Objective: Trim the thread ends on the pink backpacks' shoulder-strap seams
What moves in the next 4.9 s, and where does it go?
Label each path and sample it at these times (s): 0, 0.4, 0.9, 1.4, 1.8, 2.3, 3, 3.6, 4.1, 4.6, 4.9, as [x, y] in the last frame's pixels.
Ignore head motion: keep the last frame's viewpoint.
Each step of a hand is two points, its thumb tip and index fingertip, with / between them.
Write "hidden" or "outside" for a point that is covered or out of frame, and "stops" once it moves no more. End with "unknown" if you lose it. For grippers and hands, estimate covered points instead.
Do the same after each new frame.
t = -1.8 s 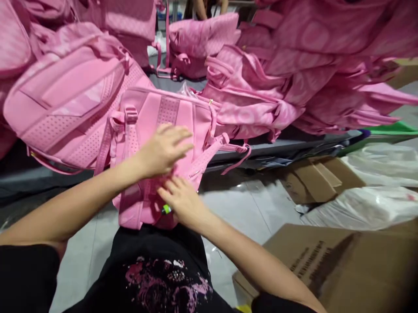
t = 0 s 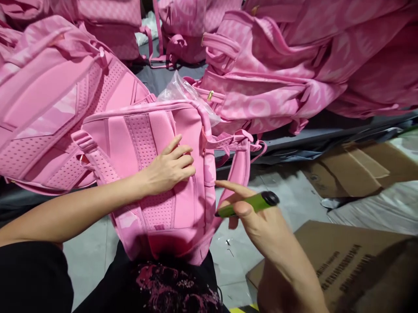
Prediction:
pink backpack with camouflage straps: [157, 181] [155, 179] [152, 174] [151, 174] [150, 173] [152, 174] [146, 198] [181, 215] [187, 202] [160, 206] [164, 200]
green pen-shaped thread trimmer: [248, 205] [232, 186] [224, 178] [224, 178] [223, 177] [223, 176] hidden [165, 203] [178, 204] [172, 198] [178, 199]
left hand: [191, 169]/[187, 170] [192, 170]/[189, 171] [191, 170]/[187, 171] [190, 169]/[188, 172] [190, 168]/[186, 172] [189, 166]/[186, 170] [170, 206]/[144, 209] [141, 195]/[137, 194] [158, 163]/[161, 132] [160, 171]/[170, 145] [162, 171]/[168, 143]
right hand: [241, 201]/[217, 181] [215, 174]/[213, 174] [203, 168]/[203, 173] [202, 169]/[200, 171] [203, 167]/[201, 171] [201, 166]/[199, 170] [184, 225]/[164, 217] [153, 196]/[142, 190] [166, 193]/[157, 187] [159, 194]/[156, 183] [164, 194]/[160, 186]

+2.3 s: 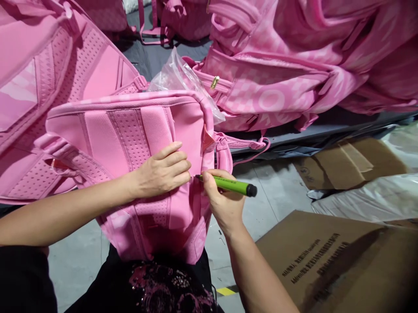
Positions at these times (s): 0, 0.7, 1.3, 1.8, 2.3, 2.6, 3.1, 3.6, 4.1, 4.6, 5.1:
pink backpack with camouflage straps: [144, 174] hidden [160, 260] [172, 216] [149, 214] [155, 209] [166, 200] [168, 196] [172, 193] [171, 195] [166, 196]
green pen-shaped thread trimmer: [227, 184] hidden [157, 226] [173, 219] [166, 207] [173, 208] [177, 160] [170, 156] [170, 153] [169, 168] [164, 174]

